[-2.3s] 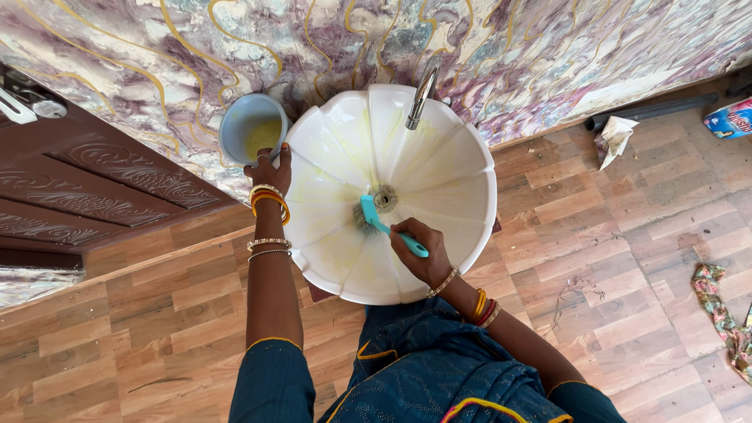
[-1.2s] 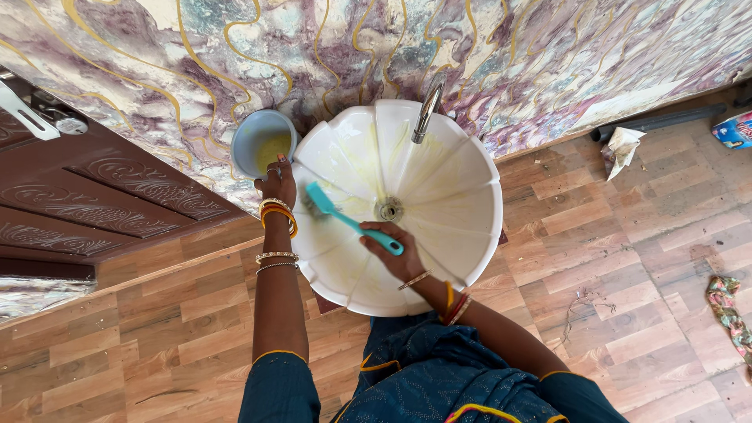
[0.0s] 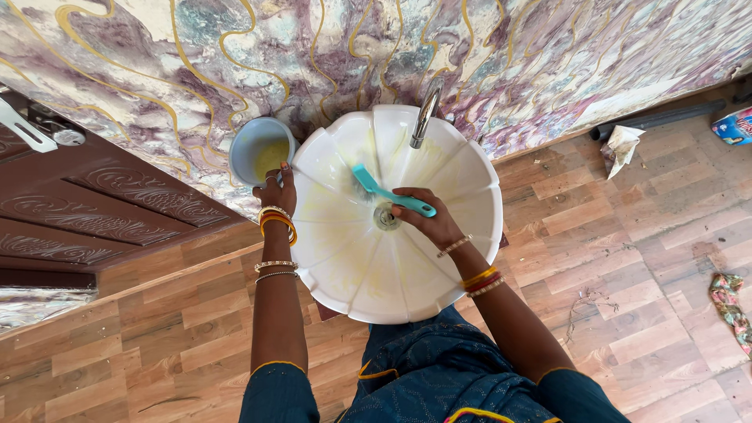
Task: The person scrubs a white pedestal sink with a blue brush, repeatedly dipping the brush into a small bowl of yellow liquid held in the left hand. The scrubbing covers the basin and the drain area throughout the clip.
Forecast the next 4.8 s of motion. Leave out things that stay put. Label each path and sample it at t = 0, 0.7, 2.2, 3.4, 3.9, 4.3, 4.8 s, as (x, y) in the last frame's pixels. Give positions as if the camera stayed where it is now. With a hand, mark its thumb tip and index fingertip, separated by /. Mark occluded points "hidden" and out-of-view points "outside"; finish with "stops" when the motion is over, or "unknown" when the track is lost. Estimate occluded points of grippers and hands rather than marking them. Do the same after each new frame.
turquoise scrub brush: (391, 196) (407, 229) (400, 234) (394, 222) (393, 212) (395, 189) (420, 206)
right hand: (397, 213)/(397, 195) (427, 258)/(423, 241) (415, 267)/(412, 245) (409, 252)/(404, 231) (406, 243)/(404, 222) (408, 220)/(407, 203) (428, 232)/(430, 216)

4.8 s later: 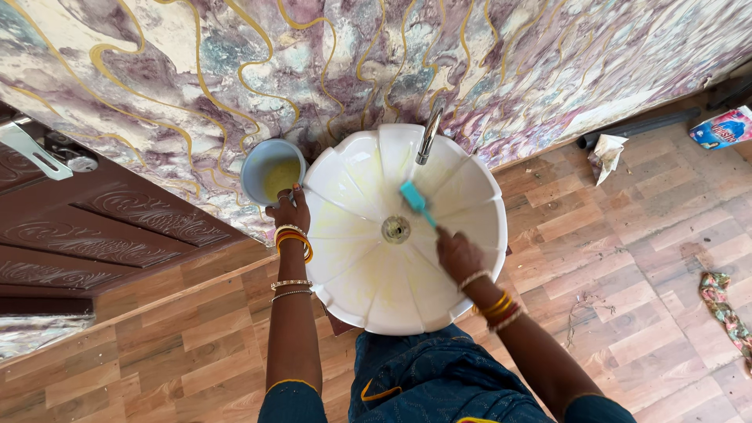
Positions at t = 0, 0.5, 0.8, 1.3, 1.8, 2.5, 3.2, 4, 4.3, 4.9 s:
turquoise scrub brush: (428, 216) (426, 219) (435, 185) (443, 203) (431, 210) (457, 189) (422, 218) (430, 223) (461, 215) (432, 232)
right hand: (437, 241)/(437, 226) (435, 245)/(435, 231) (441, 216)/(444, 204) (445, 229)/(448, 215) (443, 236)/(441, 221) (463, 217)/(468, 203) (428, 241)/(429, 226) (449, 240)/(441, 226) (481, 231)/(471, 217) (453, 250)/(447, 238)

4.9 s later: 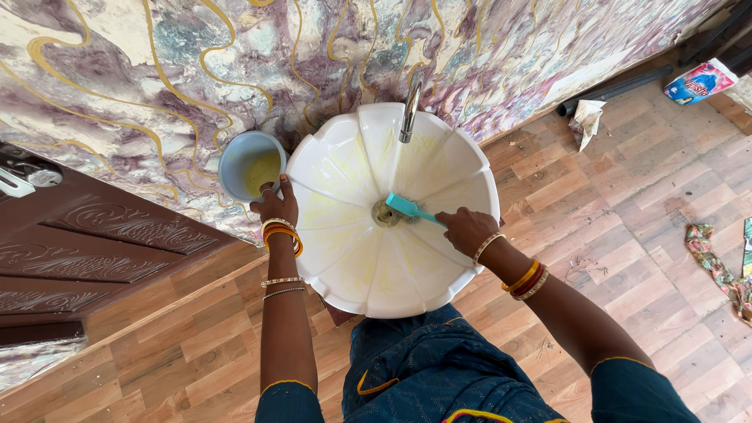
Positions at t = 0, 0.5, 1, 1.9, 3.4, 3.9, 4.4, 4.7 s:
turquoise scrub brush: (427, 215) (425, 220) (405, 238) (380, 236) (376, 203) (390, 199) (388, 199) (399, 220)
right hand: (450, 230)/(442, 219) (446, 241)/(439, 221) (424, 264)/(421, 247) (400, 264)/(394, 241) (394, 222)/(387, 206) (405, 218)/(401, 203) (401, 221)/(396, 205) (415, 243)/(406, 223)

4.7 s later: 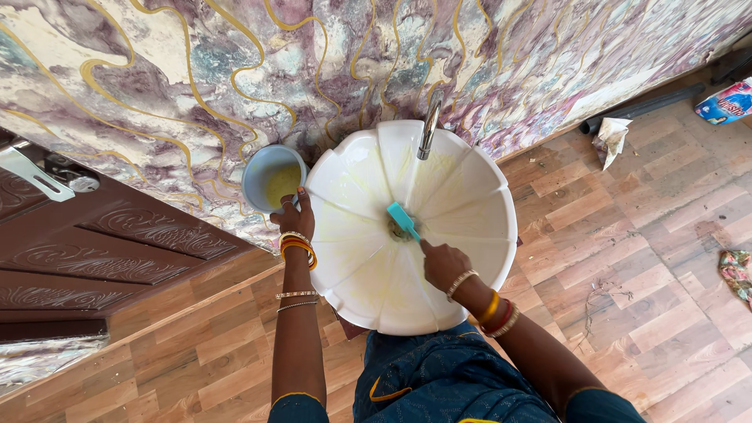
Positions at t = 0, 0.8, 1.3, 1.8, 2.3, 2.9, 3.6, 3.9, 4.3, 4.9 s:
turquoise scrub brush: (415, 234) (425, 178) (414, 200) (427, 225) (436, 236) (496, 191) (448, 219) (502, 206) (498, 207) (483, 234)
right hand: (429, 257)/(421, 236) (438, 206)/(434, 184) (431, 224)/(424, 204) (441, 249)/(435, 232) (456, 252)/(443, 227) (524, 193)/(540, 182) (461, 214)/(471, 200) (501, 209)/(508, 201) (510, 209)/(510, 201) (482, 242)/(493, 232)

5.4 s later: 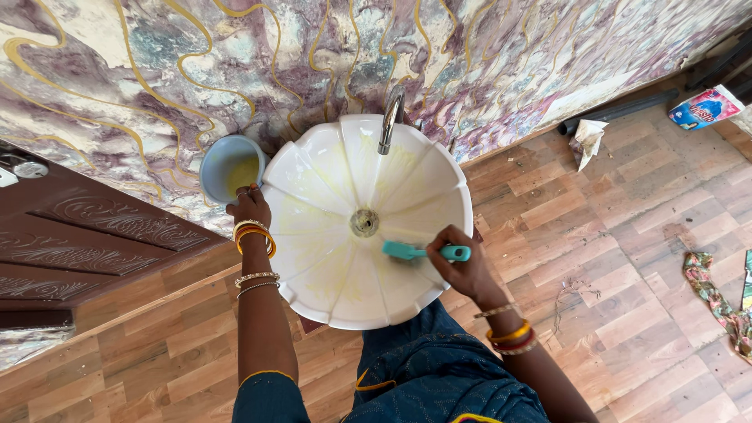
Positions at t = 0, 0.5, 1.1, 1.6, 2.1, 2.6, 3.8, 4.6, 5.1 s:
turquoise scrub brush: (424, 253) (408, 270) (390, 262) (351, 289) (344, 308) (365, 274) (361, 236) (345, 189) (359, 180)
right hand: (429, 251)/(437, 249) (404, 284)/(416, 276) (384, 281)/(401, 270) (340, 310)/(359, 294) (349, 331)/(360, 319) (370, 294)/(373, 283) (366, 247)/(371, 239) (352, 207)/(356, 198) (366, 203)/(367, 194)

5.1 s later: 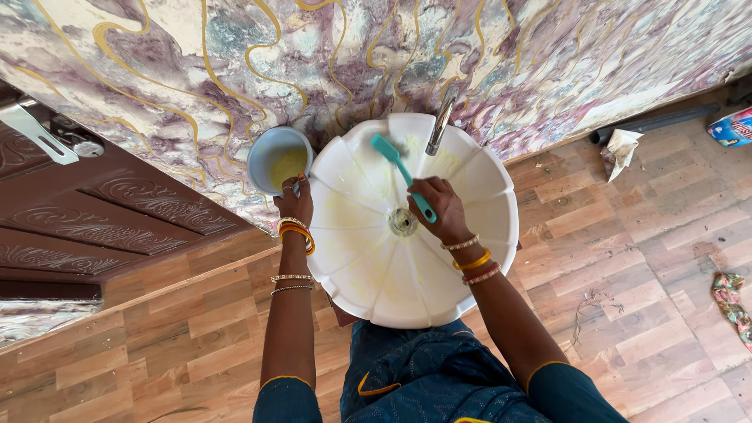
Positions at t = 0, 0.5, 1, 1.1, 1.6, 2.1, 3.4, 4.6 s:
turquoise scrub brush: (407, 176) (405, 196) (433, 222) (431, 224) (428, 215) (463, 187) (431, 230) (445, 224)
right hand: (411, 199)/(413, 191) (407, 218)/(410, 209) (433, 242)/(437, 234) (429, 240)/(437, 236) (430, 234)/(435, 224) (463, 212)/(467, 201) (432, 251)/(437, 243) (456, 236)/(457, 226)

